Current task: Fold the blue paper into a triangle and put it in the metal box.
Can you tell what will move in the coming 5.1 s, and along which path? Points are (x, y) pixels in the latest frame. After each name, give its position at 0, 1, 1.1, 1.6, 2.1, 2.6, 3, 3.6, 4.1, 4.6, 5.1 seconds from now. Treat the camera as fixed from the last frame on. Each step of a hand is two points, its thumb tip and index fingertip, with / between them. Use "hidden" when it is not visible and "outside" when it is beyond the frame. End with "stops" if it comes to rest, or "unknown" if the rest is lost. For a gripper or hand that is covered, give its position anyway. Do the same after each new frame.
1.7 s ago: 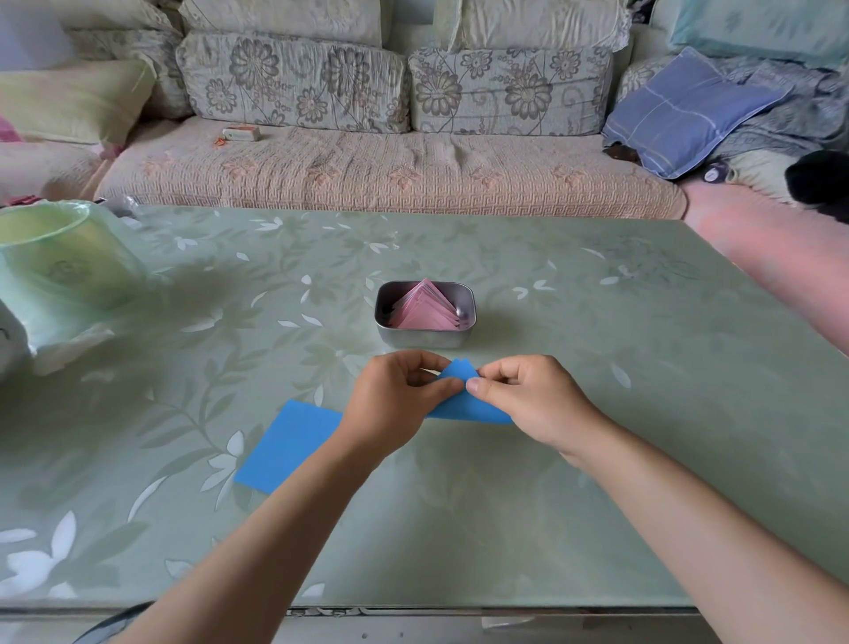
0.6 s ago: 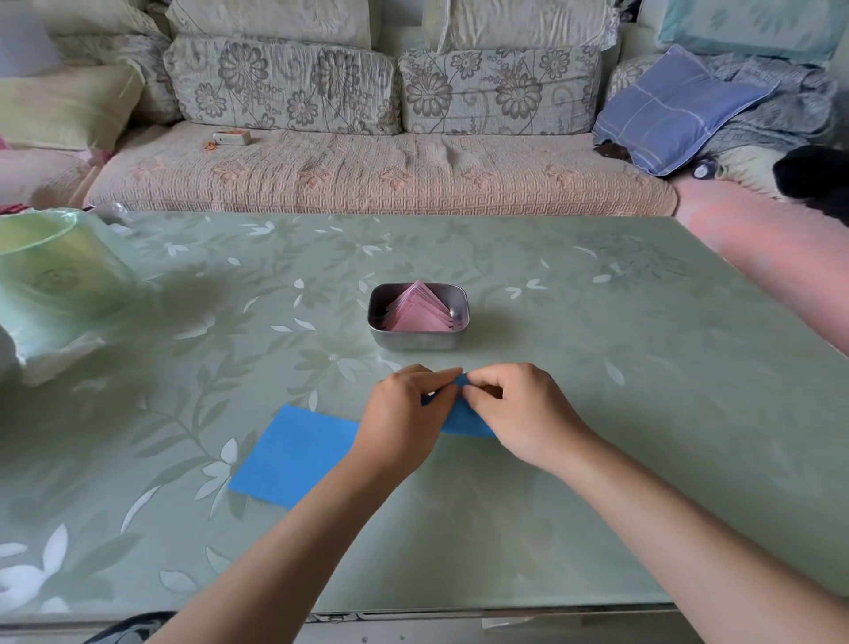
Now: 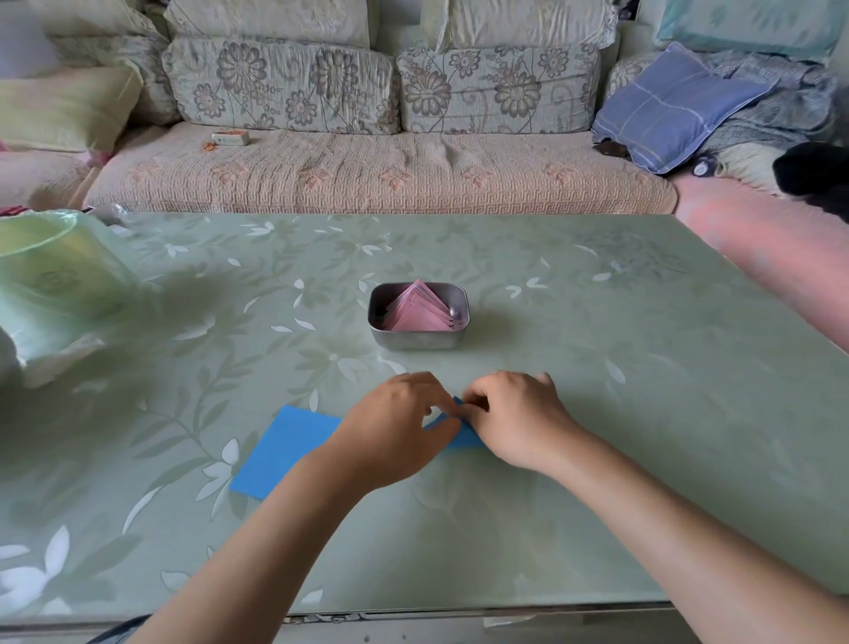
left hand: (457, 417)/(460, 416) (475, 487)/(461, 435) (477, 496)/(458, 445) (474, 509)/(469, 449) (473, 498)/(469, 444) (417, 480)/(401, 477) (408, 462)/(407, 443) (490, 498)/(483, 447) (478, 473)/(479, 438) (465, 443)/(465, 398) (467, 447)/(471, 378)
right hand: (460, 396)/(480, 418) (484, 422)/(453, 416) (480, 422)/(451, 415) (473, 441)/(463, 429) (493, 473)/(475, 453) (499, 477)/(477, 452) (495, 477)/(474, 450) (521, 479)/(493, 457) (545, 460)/(521, 454) (493, 447)/(489, 432) (486, 432)/(490, 435)

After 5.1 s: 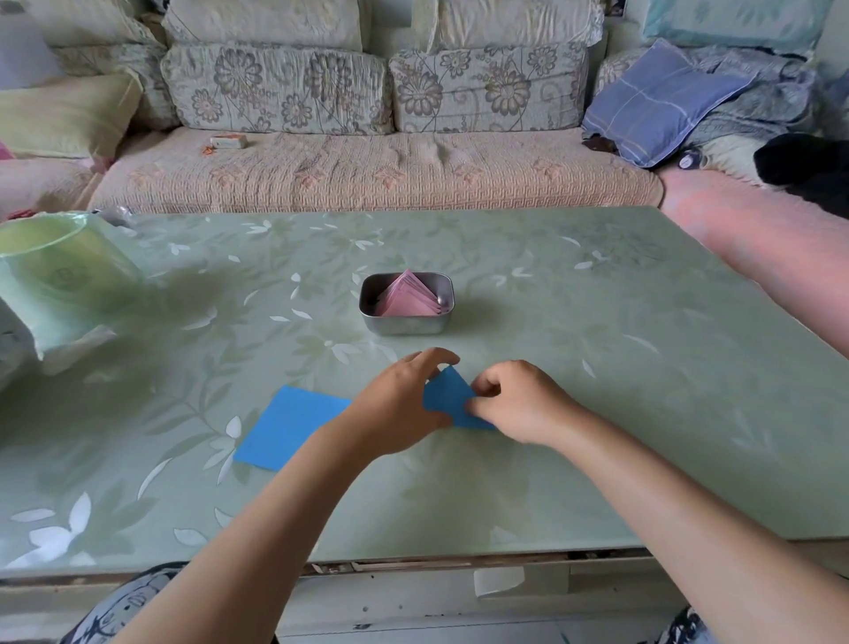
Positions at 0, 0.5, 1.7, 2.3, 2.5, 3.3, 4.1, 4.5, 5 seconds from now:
blue paper sheet: (452, 400) (469, 382) (449, 387) (419, 373) (439, 378) (441, 379) (434, 387) (413, 367) (427, 348)
left hand: (450, 419)/(454, 357) (441, 379)/(449, 369) (438, 374)/(439, 377) (405, 363)/(407, 368) (422, 369)/(425, 369) (395, 372)/(402, 373) (431, 368)/(433, 370) (398, 345)/(401, 351) (417, 360)/(433, 347)
right hand: (468, 406)/(471, 408) (482, 365)/(467, 370) (467, 378)/(474, 381) (493, 359)/(498, 359) (460, 375)/(464, 370) (473, 366)/(478, 374) (458, 369)/(462, 375) (477, 349)/(481, 356) (450, 366)/(453, 361)

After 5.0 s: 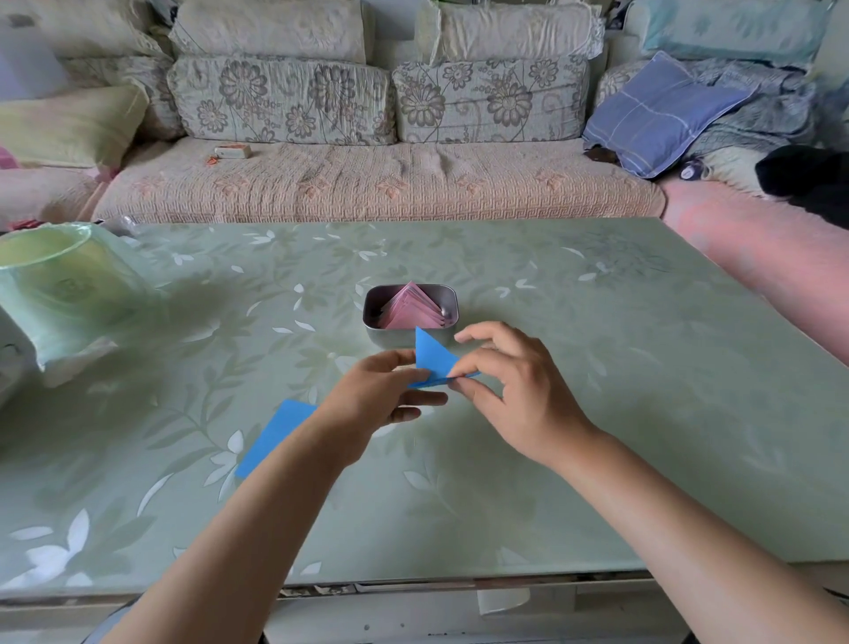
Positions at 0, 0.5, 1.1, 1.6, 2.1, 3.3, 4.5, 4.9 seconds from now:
blue paper sheet: (432, 363) (443, 370) (451, 378) (461, 393) (478, 417) (473, 424) (473, 391) (477, 406)
left hand: (421, 375)/(438, 361) (426, 373)/(446, 368) (440, 367)/(446, 380) (443, 388)/(452, 365) (450, 411)/(458, 402) (443, 417)/(466, 401) (462, 388)/(461, 363) (454, 395)/(460, 377)
right hand: (455, 381)/(458, 377) (462, 368)/(471, 378) (461, 367)/(463, 370) (469, 380)/(469, 383) (476, 401)/(482, 404) (468, 410)/(472, 400) (471, 383)/(470, 389) (468, 395)/(464, 398)

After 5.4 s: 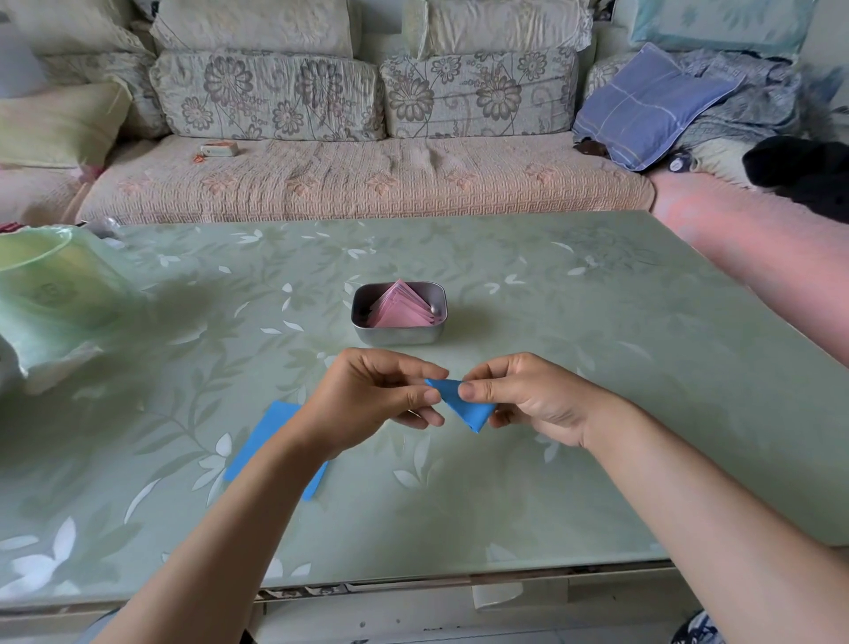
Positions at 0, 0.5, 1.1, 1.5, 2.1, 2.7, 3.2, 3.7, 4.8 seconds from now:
blue paper sheet: (468, 405) (469, 412) (452, 424) (451, 427) (459, 427) (462, 427) (460, 427) (458, 427) (456, 411)
left hand: (435, 395)/(445, 374) (437, 391)/(442, 379) (421, 410)/(428, 413) (420, 414)/(434, 407) (444, 452)/(473, 431) (472, 457)/(483, 420) (462, 449)/(472, 436) (450, 467)/(460, 454) (466, 452)/(467, 400)
right hand: (457, 394)/(456, 396) (443, 397)/(447, 400) (449, 417)/(460, 419) (445, 423)/(458, 402) (467, 423)/(470, 405) (500, 400)/(482, 399) (478, 411)/(475, 405) (482, 412)/(473, 404) (471, 393)/(468, 389)

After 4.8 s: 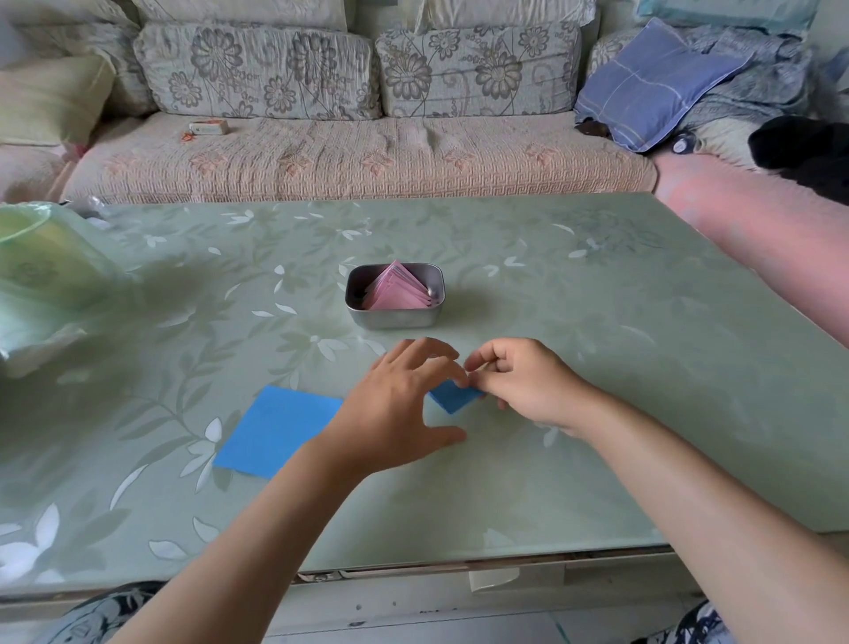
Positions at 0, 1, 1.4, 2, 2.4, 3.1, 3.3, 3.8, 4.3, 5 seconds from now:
blue paper sheet: (454, 394) (453, 395) (441, 389) (427, 382) (418, 386) (438, 365) (432, 359) (450, 386) (465, 366) (442, 380)
left hand: (463, 436)/(464, 383) (443, 373)/(448, 382) (428, 373)/(434, 383) (412, 366)/(421, 376) (434, 378)/(439, 379) (371, 352)/(384, 355) (415, 340)/(422, 338) (440, 367)/(441, 379) (428, 380)/(436, 390) (431, 358)/(437, 368)
right hand: (468, 376)/(465, 372) (459, 369)/(457, 374) (475, 376)/(480, 380) (458, 366)/(464, 372) (446, 377)/(450, 383) (475, 346)/(476, 357) (472, 347)/(471, 356) (452, 358)/(449, 366) (477, 336)/(474, 347) (452, 356)/(451, 368)

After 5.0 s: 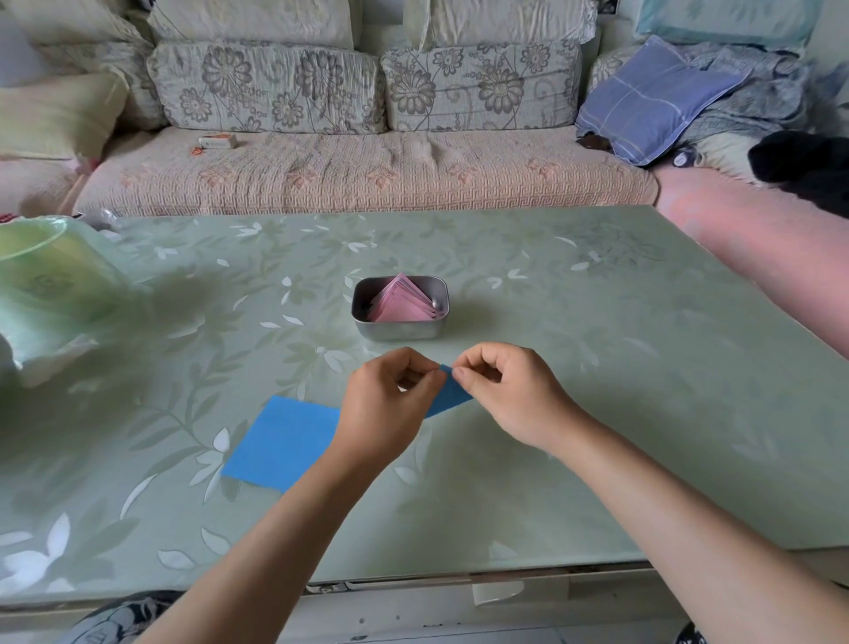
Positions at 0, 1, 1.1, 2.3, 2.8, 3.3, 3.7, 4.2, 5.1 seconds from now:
blue paper sheet: (447, 393) (414, 369) (411, 365) (403, 315) (392, 311) stops
blue paper sheet: (283, 444) (283, 444) (283, 444) (283, 444) (283, 444) (283, 444) (283, 444) (288, 448) (349, 380)
left hand: (437, 370)/(442, 380) (407, 346)/(407, 355) (408, 346)/(405, 353) (371, 340)/(357, 305) (369, 337)/(357, 305) (362, 347)/(345, 306) (324, 437)/(304, 358) (299, 483)/(281, 381) (326, 358)/(330, 359)
right hand: (456, 368)/(456, 380) (433, 360)/(432, 350) (426, 355)/(428, 357) (416, 319)/(427, 315) (385, 320)/(417, 307) (406, 313)/(407, 293) (318, 403)/(316, 374) (292, 467)/(313, 418) (423, 393)/(366, 337)

